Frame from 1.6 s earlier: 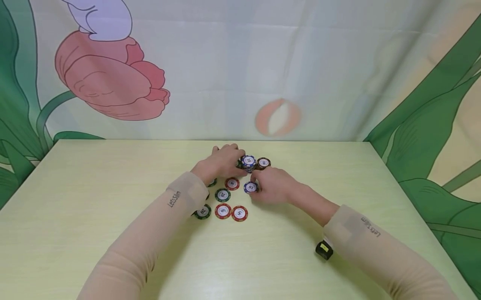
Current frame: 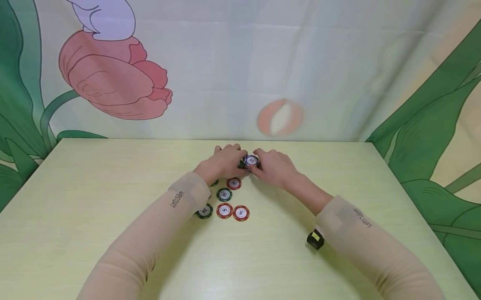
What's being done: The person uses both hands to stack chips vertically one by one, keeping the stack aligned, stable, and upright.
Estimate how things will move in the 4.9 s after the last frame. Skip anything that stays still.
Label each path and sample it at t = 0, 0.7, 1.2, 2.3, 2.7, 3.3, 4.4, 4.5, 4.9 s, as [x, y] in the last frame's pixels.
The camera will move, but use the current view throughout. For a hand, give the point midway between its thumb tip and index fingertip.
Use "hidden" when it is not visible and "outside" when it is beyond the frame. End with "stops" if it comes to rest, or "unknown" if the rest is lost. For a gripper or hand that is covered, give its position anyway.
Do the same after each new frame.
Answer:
red poker chip: [241, 213] [241, 213] [241, 213] [241, 213] [241, 213] [241, 213] [227, 177] [225, 175] [223, 172]
left hand: [242, 164] [241, 164] [238, 161] [218, 166] stops
right hand: [247, 162] [248, 163] [249, 163] [239, 206] [238, 208] [240, 208] [226, 176] [225, 175] [224, 172]

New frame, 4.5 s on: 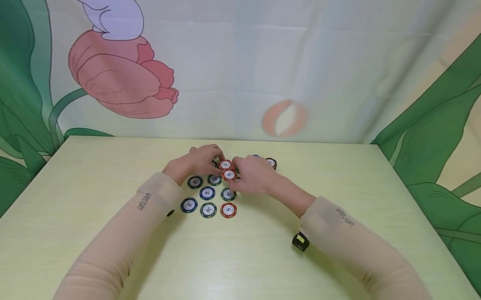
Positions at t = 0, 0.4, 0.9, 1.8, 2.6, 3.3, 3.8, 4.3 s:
red poker chip: [229, 175] [227, 172] [226, 168] [226, 165] stops
right hand: [229, 174] [228, 172] [227, 170] [225, 167] [228, 174] [234, 181] [236, 183] [235, 178]

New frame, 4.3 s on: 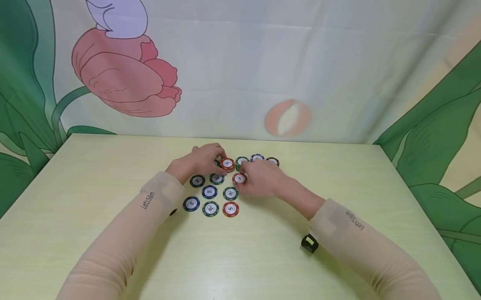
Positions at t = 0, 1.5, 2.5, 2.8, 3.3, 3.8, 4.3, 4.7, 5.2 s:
red poker chip: [239, 178] [229, 167] [228, 164] stops
right hand: [237, 178] [228, 167] [228, 166] [227, 166] [227, 166] [232, 184] stops

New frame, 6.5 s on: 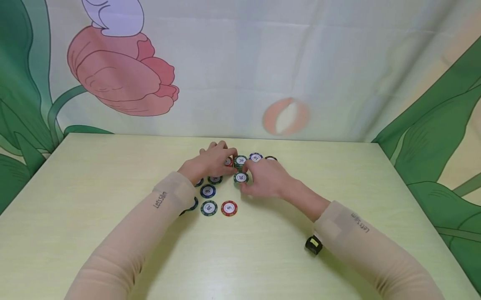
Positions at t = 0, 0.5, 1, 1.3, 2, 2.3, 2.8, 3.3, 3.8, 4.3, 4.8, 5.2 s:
green poker chip: [241, 178] [242, 168] [242, 165] [242, 164] [241, 160] stops
red poker chip: [228, 208] [228, 208] [228, 208] [228, 208] [228, 208] [228, 208] [228, 208] [228, 208] [229, 209] [229, 208] [229, 209] [231, 198]
left hand: [232, 162] [231, 162] [232, 162] [232, 162] [232, 162] [232, 162] [231, 163] [224, 161] [221, 162] stops
right hand: [238, 176] [240, 168] [241, 167] [239, 165] [239, 162] [238, 162] [237, 164] [231, 186] [229, 201] [230, 203] [229, 204] [230, 194]

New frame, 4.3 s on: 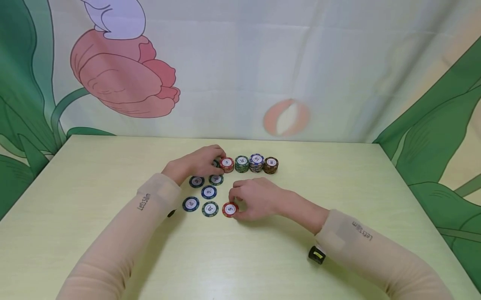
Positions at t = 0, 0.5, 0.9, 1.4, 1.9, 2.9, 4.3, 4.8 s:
red poker chip: [230, 209] [230, 209] [232, 199] [233, 178] [231, 168] [228, 164] stops
right hand: [231, 204] [230, 204] [231, 195] [232, 176] [230, 170] [227, 166] [223, 162] [219, 163]

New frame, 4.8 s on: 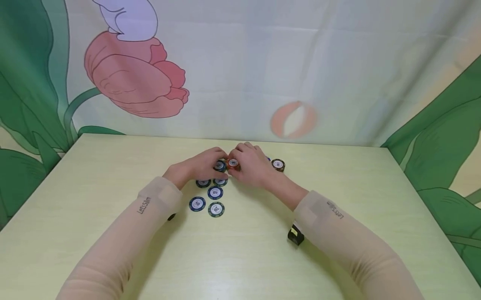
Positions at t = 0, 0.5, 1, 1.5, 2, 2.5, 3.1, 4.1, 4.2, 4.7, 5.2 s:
blue poker chip: [198, 204] [198, 204] [198, 204] [198, 204] [200, 204] [198, 205] [202, 185] [213, 166] [213, 167] stops
left hand: [225, 165] [211, 164] [198, 181] [200, 199] [200, 200] [195, 200] [201, 183] [211, 167] stops

